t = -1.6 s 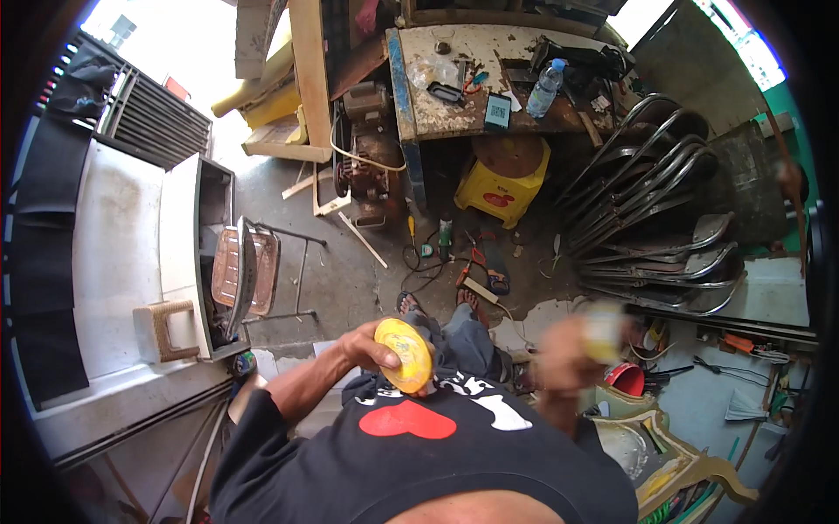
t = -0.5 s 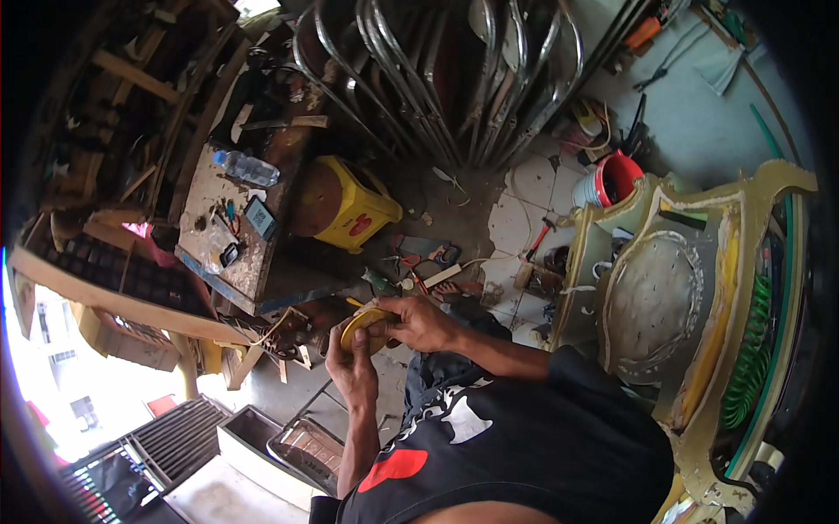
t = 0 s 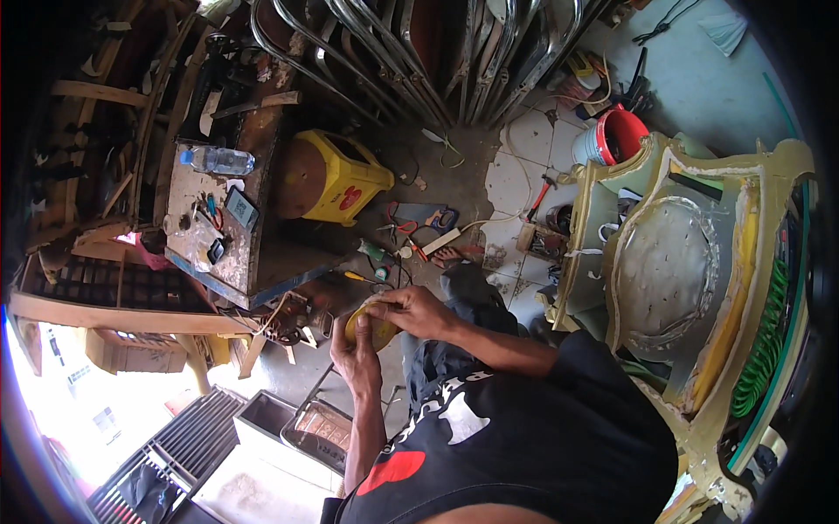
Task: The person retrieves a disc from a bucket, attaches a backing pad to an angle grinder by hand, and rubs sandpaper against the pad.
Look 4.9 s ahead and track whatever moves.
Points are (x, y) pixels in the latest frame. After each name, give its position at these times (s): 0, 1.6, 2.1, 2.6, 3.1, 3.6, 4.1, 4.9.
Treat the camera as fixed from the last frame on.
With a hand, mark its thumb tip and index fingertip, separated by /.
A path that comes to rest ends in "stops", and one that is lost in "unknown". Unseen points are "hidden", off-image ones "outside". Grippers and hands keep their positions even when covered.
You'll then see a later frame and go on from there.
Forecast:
yellow backing pad: (372, 325) (416, 226) (409, 255) (379, 269) (406, 267) (406, 267) (417, 249) (444, 223)
green angle grinder: (375, 255) (375, 255) (375, 255) (375, 255) (374, 253) (374, 258) (377, 313) (396, 307)
reddish-brown sandpaper: hidden (458, 212) (433, 230) hidden hidden hidden hidden hidden
worn cutting disc: hidden hidden hidden (350, 242) (353, 241) (351, 276) (350, 315) (379, 307)
beige power strip: (440, 241) (440, 241) (440, 241) (440, 241) (440, 241) (447, 208) (442, 220) (442, 220)
yellow-handled screwdriver: (354, 276) (354, 276) (354, 276) (354, 276) (354, 276) (354, 276) (354, 276) (381, 265)
left hand: (360, 316)/(362, 312) (409, 202)/(421, 198) (410, 229)/(422, 222) (369, 250)/(373, 253) (380, 253)/(374, 260) (370, 248)/(370, 250) (380, 312)/(372, 314) (403, 299)/(403, 304)
right hand: (370, 312)/(362, 304) (463, 227)/(462, 203) (438, 239)/(436, 215) (546, 217)/(557, 206) (447, 245)/(436, 234) (459, 210)/(452, 196) (435, 235)/(421, 237) (409, 258)/(399, 251)

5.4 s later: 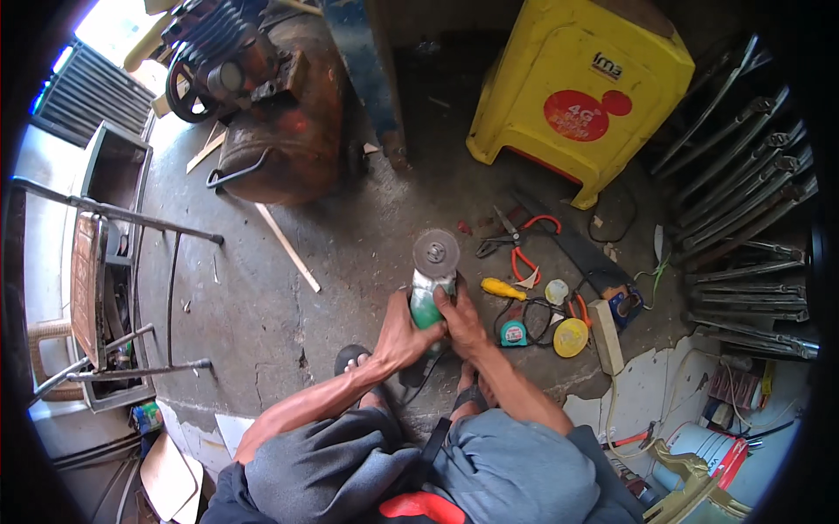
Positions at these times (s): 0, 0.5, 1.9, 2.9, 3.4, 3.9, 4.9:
green angle grinder: (427, 304) (414, 336) (427, 384) (399, 365) (396, 362) (407, 385) (397, 365)
worn cutting disc: (435, 252) (423, 260) (432, 284) (433, 279) (429, 276) (437, 286) (439, 279)
metal lock nut: (435, 252) (425, 261) hidden (437, 279) hidden hidden hidden
left hand: (443, 325)/(419, 298) (430, 303)/(409, 269) (432, 346)/(413, 317) (431, 317)/(421, 297) (428, 320)/(415, 295) (435, 325)/(420, 297) (432, 314)/(425, 266)
right hand: (447, 289)/(452, 269) (433, 297)/(436, 280) (423, 281)/(430, 285) (446, 290)/(447, 270) (438, 287)/(441, 271) (441, 258)/(448, 247) (446, 288)/(448, 271)

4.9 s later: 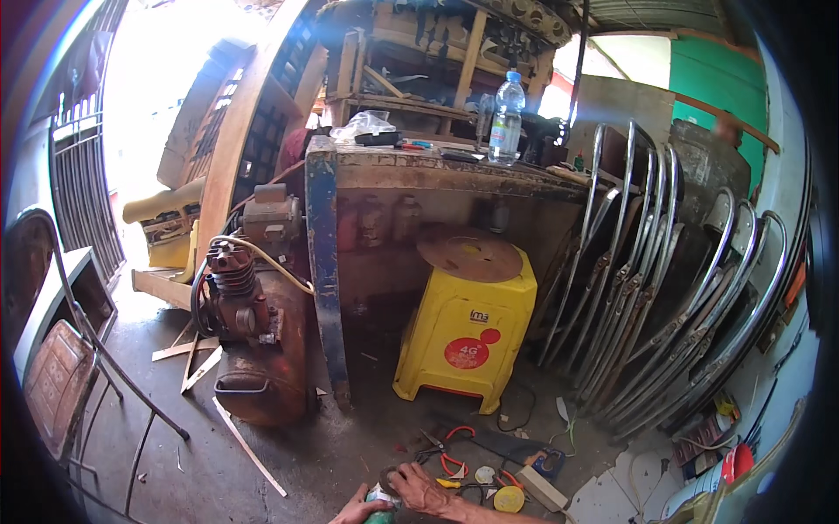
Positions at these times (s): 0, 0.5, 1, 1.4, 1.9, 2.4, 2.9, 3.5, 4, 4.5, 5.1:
green angle grinder: (380, 512) (369, 523) outside outside outside outside outside outside outside stops
worn cutting disc: (389, 479) (387, 480) (388, 487) (386, 496) (396, 496) (396, 498) (394, 501) (397, 502) stops
left hand: (389, 503)/(375, 476) (380, 508)/(371, 490) (376, 512)/(368, 496) (373, 522)/(364, 510) (384, 523)/(372, 511) outside/(373, 512) (381, 523)/(374, 512) (382, 523)/(374, 512) outside/(374, 514) outside/(381, 514) outside/(381, 515)
right hand: (396, 484)/(395, 473) (386, 489)/(390, 476) (375, 495)/(381, 487) (384, 505)/(389, 496) (392, 504)/(395, 495) (390, 502)/(398, 495) (385, 507)/(388, 500) (389, 514)/(390, 501) (396, 515)/(398, 503) (410, 508)/(409, 495) (407, 510)/(404, 496)

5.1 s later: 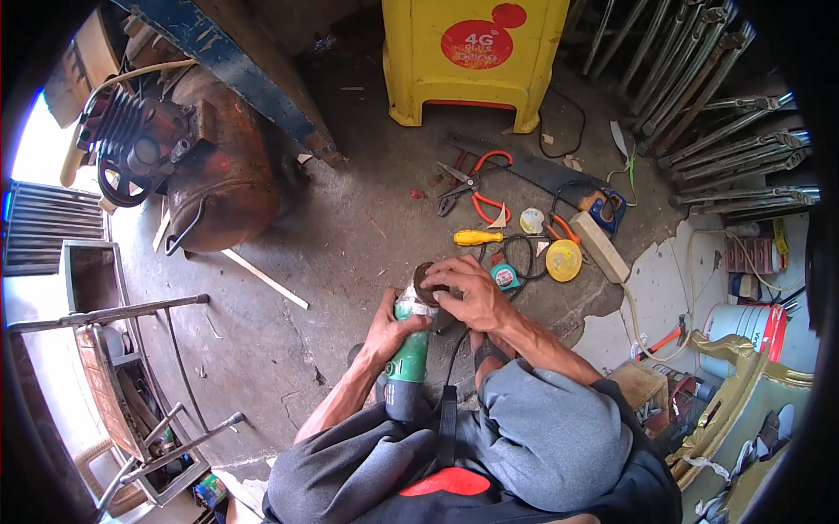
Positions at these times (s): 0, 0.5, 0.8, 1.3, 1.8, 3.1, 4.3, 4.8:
yellow backing pad: (564, 259) (564, 259) (564, 259) (564, 259) (556, 261) (453, 322) (427, 264) (438, 267)
green angle grinder: (409, 351) (408, 350) (406, 346) (421, 332) (411, 337) (383, 332) (397, 328) (393, 329)
worn cutting disc: (429, 283) (426, 281) (430, 278) (566, 324) stops
left hand: (428, 320)/(411, 300) (426, 319)/(411, 299) (423, 315)/(409, 293) (428, 309)/(414, 292) (426, 306)/(407, 285) (396, 310)/(368, 283) (412, 305)/(386, 280) (415, 308)/(382, 272)
right hand: (437, 295)/(431, 272) (441, 287)/(435, 268) (439, 271)/(440, 281) (565, 296)/(579, 286) (536, 280)/(560, 233) (445, 316)/(439, 280) (441, 293)/(430, 255) (451, 275)/(447, 256)

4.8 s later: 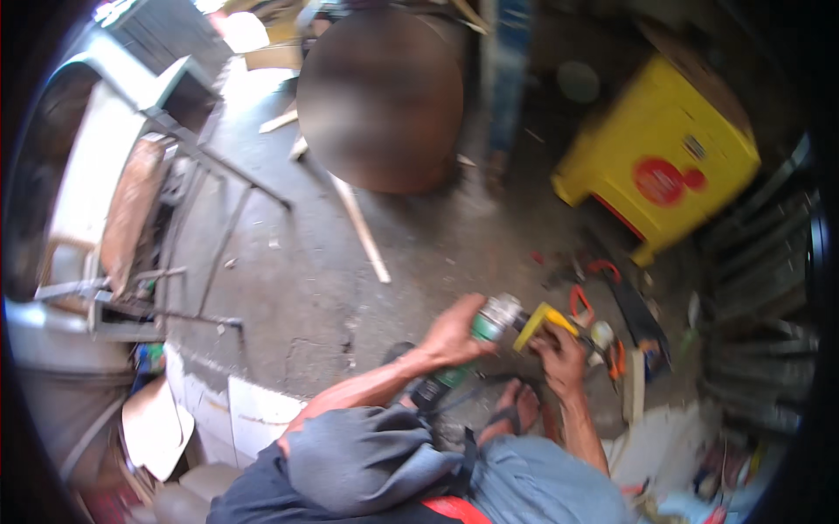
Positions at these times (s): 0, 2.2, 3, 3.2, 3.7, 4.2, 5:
yellow backing pad: (531, 326) (516, 295) (545, 262) (553, 261) (580, 270) (642, 345) (510, 255)
green angle grinder: (461, 351) (478, 358) (529, 334) (530, 326) (553, 339) (594, 392) (511, 307)
left hand: (493, 346)/(483, 300) (498, 332)/(491, 305) (518, 374)/(519, 345) (504, 387)/(501, 329) (507, 393)/(520, 337) (545, 426)/(564, 377) (502, 343)/(498, 346)
right hand: (538, 339)/(543, 323) (525, 338)/(528, 313) (543, 317)/(521, 310) (543, 309)/(528, 301) (567, 323)/(556, 317) (612, 382)/(601, 373) (507, 293)/(509, 294)

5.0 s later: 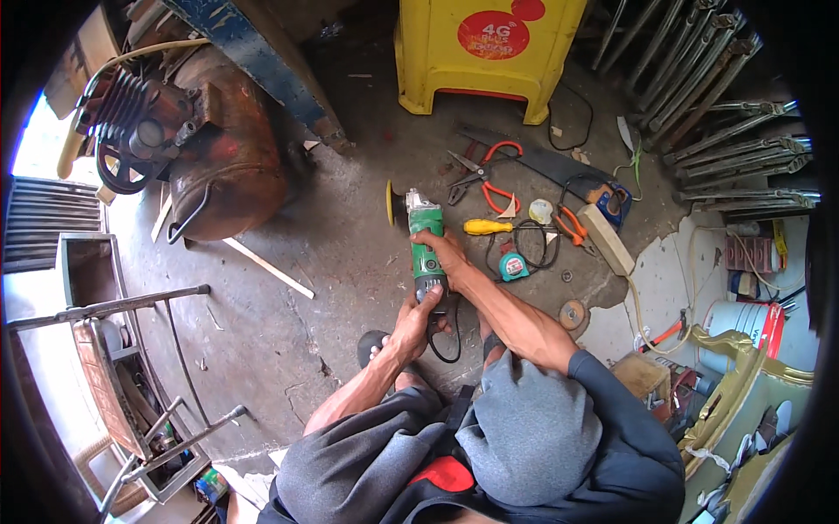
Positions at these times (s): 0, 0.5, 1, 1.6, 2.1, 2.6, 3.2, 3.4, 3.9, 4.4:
yellow backing pad: (391, 203) (385, 205) (388, 204) (389, 205) (397, 201) (385, 207) (379, 211) (381, 209) (419, 194) (423, 190)
green angle grinder: (426, 246) (420, 247) (423, 246) (423, 247) (431, 244) (421, 248) (416, 250) (417, 249) (448, 258) (437, 254)
left hand: (436, 286)/(439, 289) (432, 284)/(435, 287) (433, 285)/(435, 288) (436, 285)/(438, 290) (441, 284)/(442, 287) (433, 287)/(433, 290) (428, 289)/(429, 294) (430, 288)/(430, 293) (433, 268)/(430, 260) (436, 262)/(437, 259)
right hand: (413, 237)/(421, 234) (408, 236)/(413, 237) (409, 236)/(415, 237) (411, 237)/(416, 239) (419, 234)/(420, 238) (409, 237)/(412, 242) (404, 240)/(404, 246) (408, 239)/(406, 247) (444, 238)/(420, 249) (486, 258)/(489, 251)

